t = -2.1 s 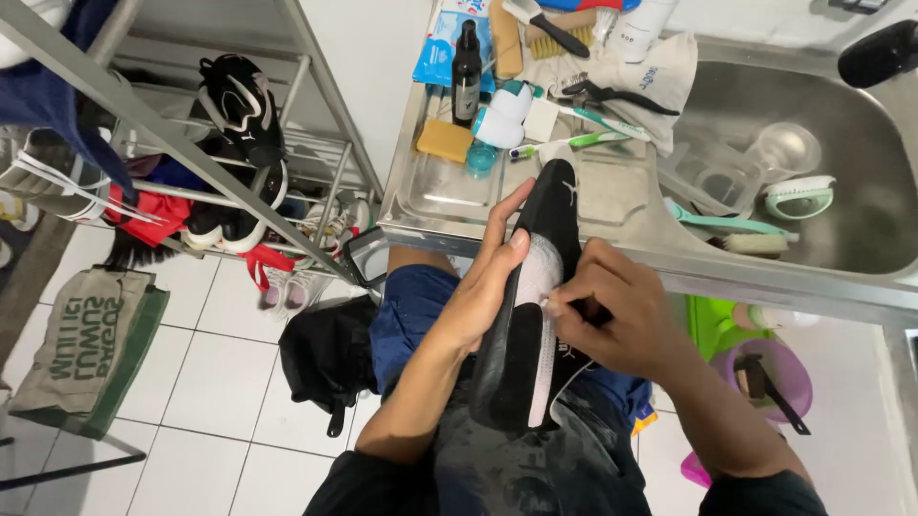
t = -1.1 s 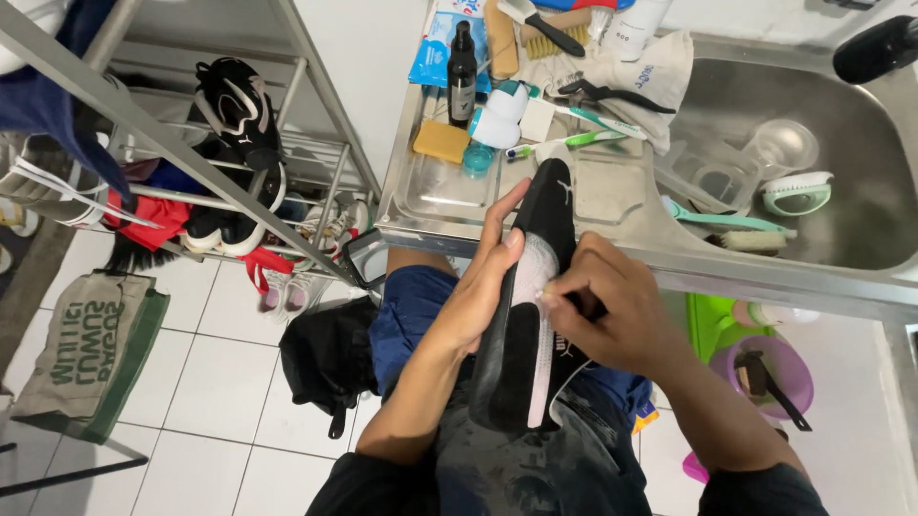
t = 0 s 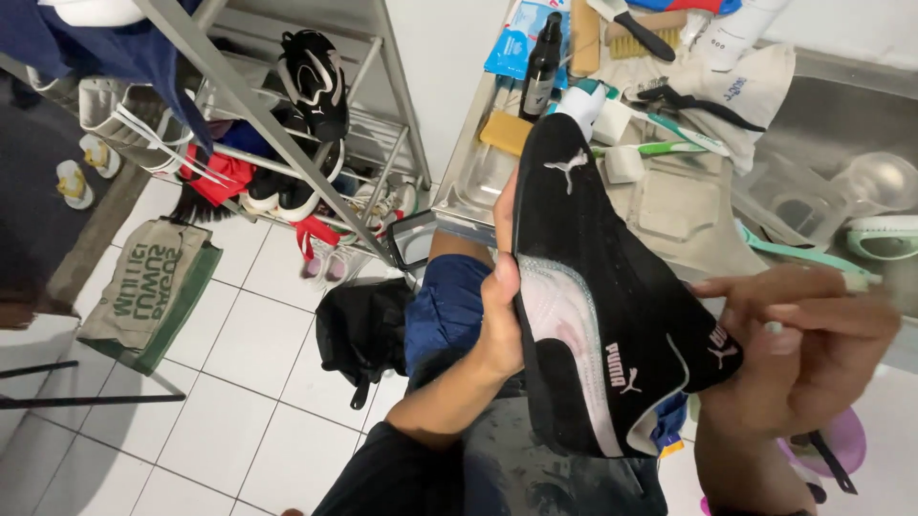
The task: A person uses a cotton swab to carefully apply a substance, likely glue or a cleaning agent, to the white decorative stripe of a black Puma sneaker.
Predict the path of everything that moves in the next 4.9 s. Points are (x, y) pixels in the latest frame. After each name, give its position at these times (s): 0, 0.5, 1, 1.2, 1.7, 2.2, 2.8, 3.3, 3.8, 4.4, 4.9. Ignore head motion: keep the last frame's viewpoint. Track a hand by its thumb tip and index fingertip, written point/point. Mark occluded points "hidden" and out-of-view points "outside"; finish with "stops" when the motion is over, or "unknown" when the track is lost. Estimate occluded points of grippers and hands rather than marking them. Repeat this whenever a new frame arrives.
black Puma sneaker with pale stripe: (595, 294) (629, 283) (646, 294) (642, 296) (600, 299) (592, 316) (588, 321) (589, 320) (594, 302) (597, 308) (594, 314)
white cotton swab: (775, 330) (838, 287) (879, 273) (871, 285) (669, 299) (640, 294) (615, 314) (611, 316) (704, 272) (714, 313) (669, 287)
left hand: (502, 256)/(529, 172) (549, 228)/(580, 200) (599, 320)/(602, 227) (595, 321)/(600, 235) (585, 278)/(577, 186) (586, 279)/(592, 200) (582, 272)/(603, 211) (589, 272)/(606, 210) (569, 249)/(590, 188) (575, 259)/(592, 197) (583, 266)/(595, 202)
right hand: (783, 322)/(792, 315) (841, 290)/(827, 288) (891, 274)/(876, 273) (879, 283)/(873, 279) (667, 292)/(667, 297) (626, 292)/(626, 290) (624, 302)/(613, 300) (623, 300)/(617, 308) (710, 281)/(677, 256) (691, 315)/(660, 298) (636, 293)/(629, 284)

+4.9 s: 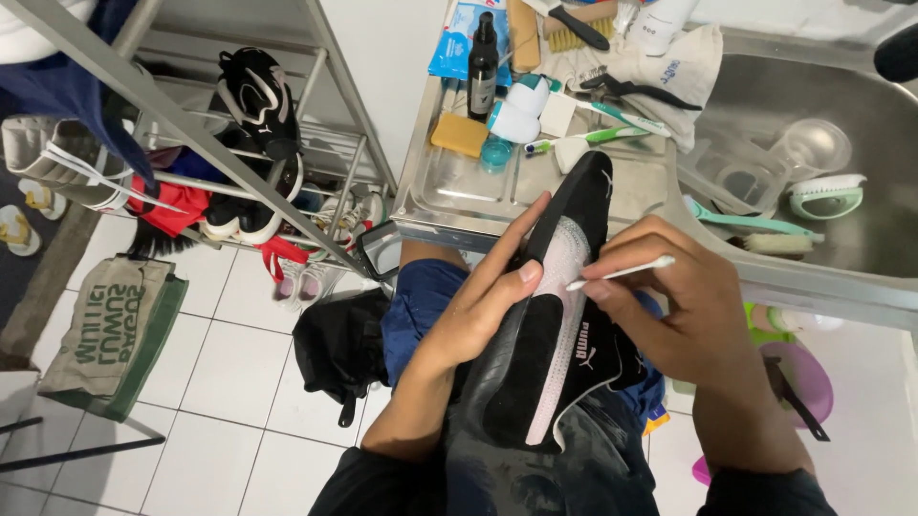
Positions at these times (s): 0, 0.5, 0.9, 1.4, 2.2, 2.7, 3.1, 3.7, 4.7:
white cotton swab: (621, 272) (613, 286) (618, 289) (616, 287) (616, 297) (614, 298) stops
left hand: (537, 262)/(545, 196) (537, 263)/(546, 200) (540, 264)/(553, 197) (540, 266)/(557, 203) (538, 268)/(559, 208) (540, 268)/(558, 206) (539, 270)/(561, 211) (537, 264)/(562, 207) (539, 269)/(569, 204)
right hand: (591, 282)/(584, 273) (581, 291)/(571, 282) (582, 293)/(572, 289) (577, 292)/(570, 286) (575, 301)/(565, 300) (573, 302)/(564, 300) (575, 304)/(568, 302) stops

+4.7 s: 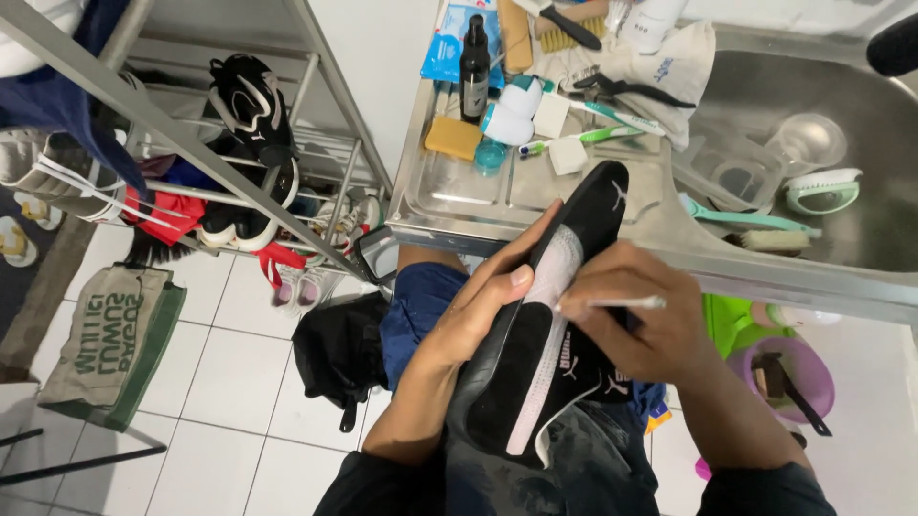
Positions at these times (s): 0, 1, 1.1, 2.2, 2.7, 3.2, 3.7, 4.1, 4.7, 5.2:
black Puma sneaker with pale stripe: (544, 317) (545, 313) (543, 313) (545, 309) (545, 314) (550, 318) (549, 317) (548, 317) (547, 314) (524, 257)
white cotton swab: (611, 302) (608, 287) (605, 300) (604, 295) (604, 286) (613, 288) (608, 312) (607, 297) (605, 307) (694, 260)
left hand: (531, 269)/(561, 203) (529, 265)/(559, 202) (531, 264)/(561, 202) (530, 262)/(560, 196) (534, 264)/(561, 202) (540, 268)/(570, 206) (540, 261)/(574, 204) (541, 263)/(571, 206) (537, 262)/(564, 202) (461, 293)/(445, 186)
right hand: (569, 300)/(565, 301) (567, 297)/(560, 295) (566, 302)/(557, 302) (569, 297)/(556, 294) (565, 289)/(557, 284) (570, 292)/(564, 285) (568, 314)/(560, 312) (566, 299)/(559, 298) (567, 313)/(560, 309) (653, 266)/(650, 253)

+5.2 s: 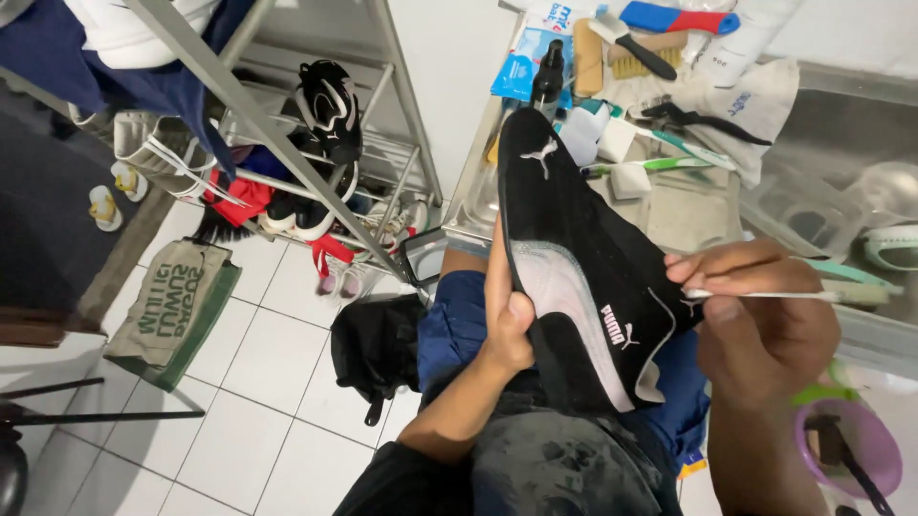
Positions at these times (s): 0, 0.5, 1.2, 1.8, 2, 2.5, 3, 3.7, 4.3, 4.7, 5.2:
black Puma sneaker with pale stripe: (581, 272) (577, 268) (589, 289) (593, 296) stops
white cotton swab: (760, 295) (697, 326) (661, 298) (661, 291) (659, 309) (661, 298) (662, 310) (666, 298) (659, 305) (659, 295) (657, 306)
left hand: (517, 299)/(509, 197) (522, 295)/(502, 191) (576, 298)/(528, 191) (582, 302)/(543, 200) (578, 299)/(545, 202) (584, 301)/(552, 203) (585, 304)/(558, 205) (588, 296)/(569, 200) (581, 294)/(573, 207) stops
right hand: (714, 297)/(712, 284) (642, 318)/(653, 321) (618, 310)/(614, 303) (620, 301)/(609, 297) (621, 321)/(607, 316) (623, 307)/(613, 300) (625, 322)/(612, 319) (627, 306)/(614, 301) (619, 315)/(608, 308) (623, 300)/(608, 298) (620, 313)/(606, 310)

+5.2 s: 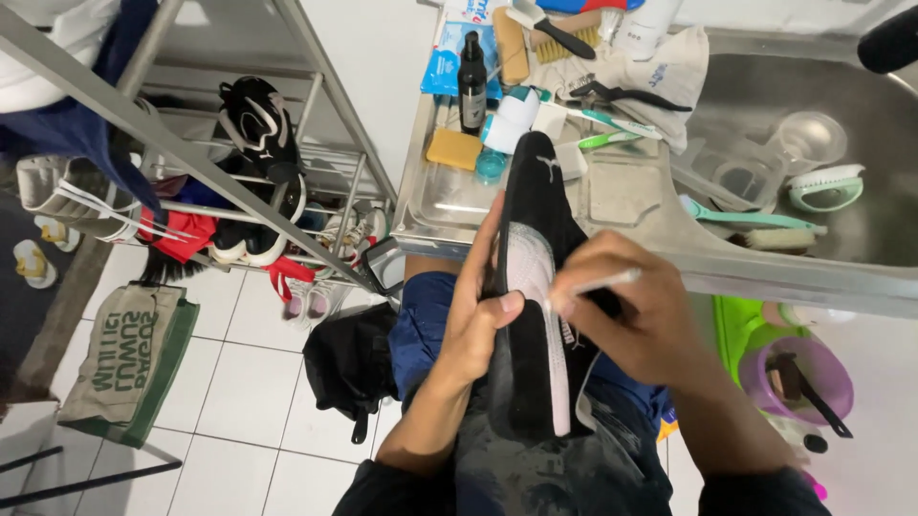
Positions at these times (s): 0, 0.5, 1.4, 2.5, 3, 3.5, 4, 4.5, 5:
black Puma sneaker with pale stripe: (538, 288) (539, 289) (535, 283) (543, 285) (543, 283) (541, 284) (552, 283) (554, 265) (529, 261)
white cotton swab: (594, 285) (591, 286) (590, 293) (596, 283) (601, 282) (591, 298) (606, 292) (741, 236) (772, 250)
left hand: (519, 289)/(502, 196) (519, 282)/(512, 199) (514, 292)/(501, 177) (516, 283)/(511, 191) (519, 290)/(506, 184) (522, 289)/(506, 179) (527, 288)/(512, 177) (513, 284)/(490, 191) (511, 342)/(544, 321)
right hand: (561, 298)/(548, 296) (557, 294)/(548, 295) (552, 308)/(544, 302) (560, 284)/(550, 288) (561, 286)/(554, 285) (554, 294)/(541, 300) (570, 290)/(558, 296) (696, 235)/(691, 243) (720, 251)/(721, 235)

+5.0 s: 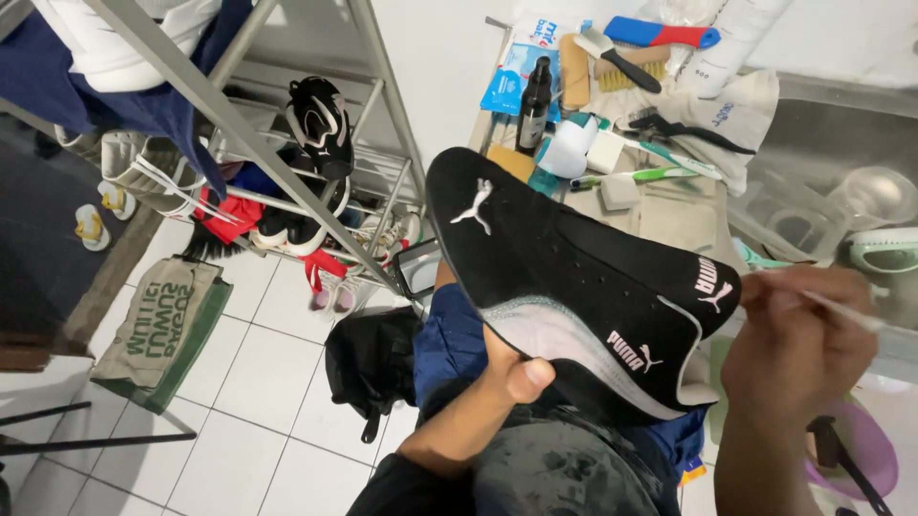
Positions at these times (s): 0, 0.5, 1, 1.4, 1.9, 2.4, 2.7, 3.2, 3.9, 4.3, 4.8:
black Puma sneaker with pale stripe: (577, 284) (611, 206) (622, 226) (609, 251) (623, 254) (600, 246) (594, 244) (575, 244) (579, 245) (591, 254) (597, 252)
white cotton swab: (835, 307) (755, 267) (808, 267) (795, 243) (794, 231) (756, 227) (714, 243) (647, 267) (632, 275) stops
left hand: (550, 362)/(583, 346) (577, 265)/(536, 186) (547, 234)/(515, 178) (534, 292)/(529, 221) (525, 267)/(527, 222) (537, 253)/(516, 218) (518, 240)/(514, 211) (522, 239)/(507, 210) (545, 266)/(507, 221) (553, 271)/(523, 229) (561, 269)/(531, 225)
right hand: (777, 300)/(780, 284) (752, 306)/(748, 212) (777, 282)/(800, 239) (804, 260)/(766, 202) (806, 239)/(767, 194) (797, 227)/(737, 204) (805, 251)/(799, 232) (643, 267)/(640, 261) (644, 272)/(642, 280) (642, 271)/(643, 280) (642, 280)/(643, 286)

